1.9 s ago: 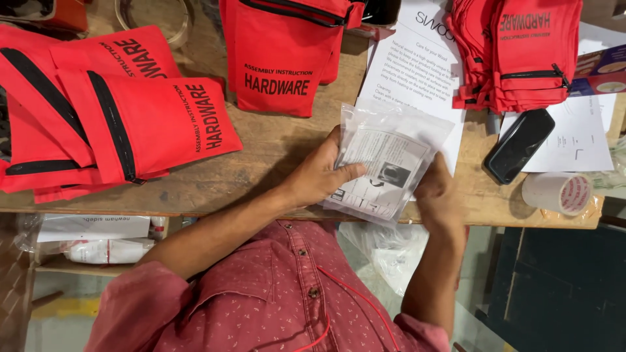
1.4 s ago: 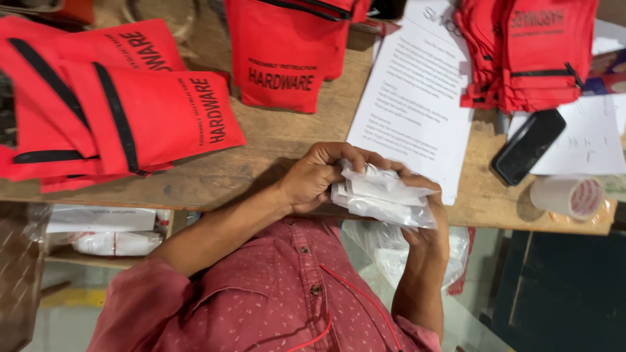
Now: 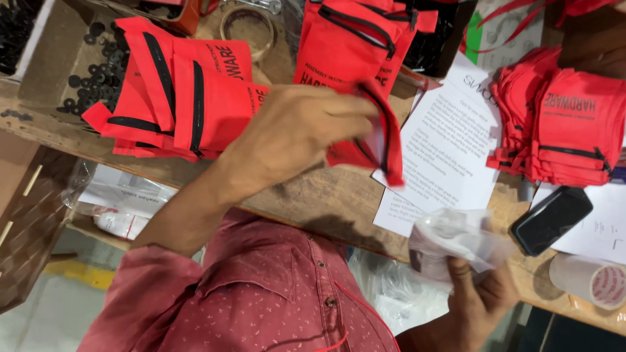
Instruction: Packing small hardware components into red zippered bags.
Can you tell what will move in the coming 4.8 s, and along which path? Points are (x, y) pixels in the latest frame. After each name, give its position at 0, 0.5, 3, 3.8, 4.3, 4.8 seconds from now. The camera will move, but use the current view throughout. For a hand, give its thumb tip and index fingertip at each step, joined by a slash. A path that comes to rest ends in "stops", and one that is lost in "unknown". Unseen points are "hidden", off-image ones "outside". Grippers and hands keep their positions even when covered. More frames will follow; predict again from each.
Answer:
clear plastic packet with instruction sheet: (455, 244) (429, 209) hidden hidden hidden hidden
red zippered hardware bag: (367, 139) (359, 172) (364, 182) (342, 156) (348, 157) (354, 155)
left hand: (339, 129)/(359, 124) (371, 178)/(397, 182) (368, 266)/(427, 222) (378, 193)/(393, 160) (381, 194)/(399, 153) (351, 215)/(362, 211)
right hand: (455, 253)/(479, 229) (445, 208)/(448, 196) (400, 229)/(426, 210) (394, 189)/(433, 151) (421, 189)/(426, 171) (372, 216)/(370, 202)

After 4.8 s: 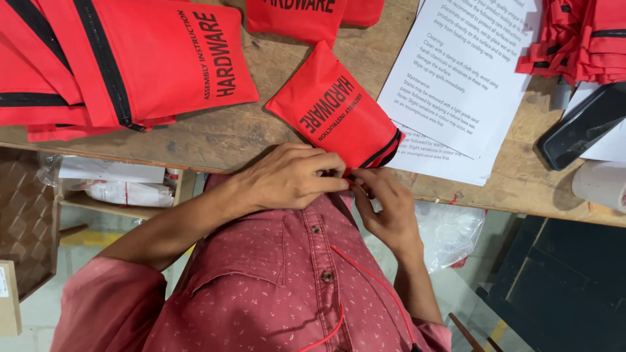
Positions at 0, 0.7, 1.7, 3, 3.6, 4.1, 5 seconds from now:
red zippered hardware bag: (335, 112) (339, 109) (348, 114) (225, 114) stops
left hand: (333, 188)/(346, 183) (329, 183)/(331, 182) (319, 185)/(327, 185) (269, 251)/(267, 259) (361, 175)/(375, 171) (377, 166)/(384, 162) (382, 150)/(388, 147)
right hand: (356, 186)/(354, 171) (354, 183)/(355, 175) (409, 149)/(410, 149) (257, 160)/(260, 118) (531, 248)/(529, 240) (448, 188)/(450, 184) (466, 206)/(468, 200)

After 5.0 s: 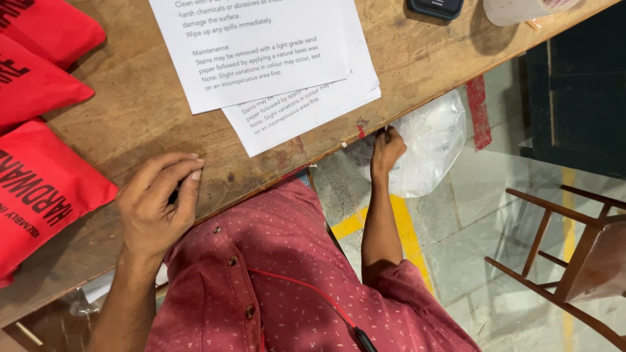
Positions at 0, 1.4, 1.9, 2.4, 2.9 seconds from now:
left hand: (196, 166)/(196, 161) (199, 184)/(200, 175) (201, 188)/(202, 179) (198, 187)/(199, 178) (205, 187)/(206, 178)
right hand: (383, 133)/(383, 125) (445, 122)/(483, 111) (409, 50)/(481, 8) (404, 39)/(502, 2) (403, 56)/(504, 13)

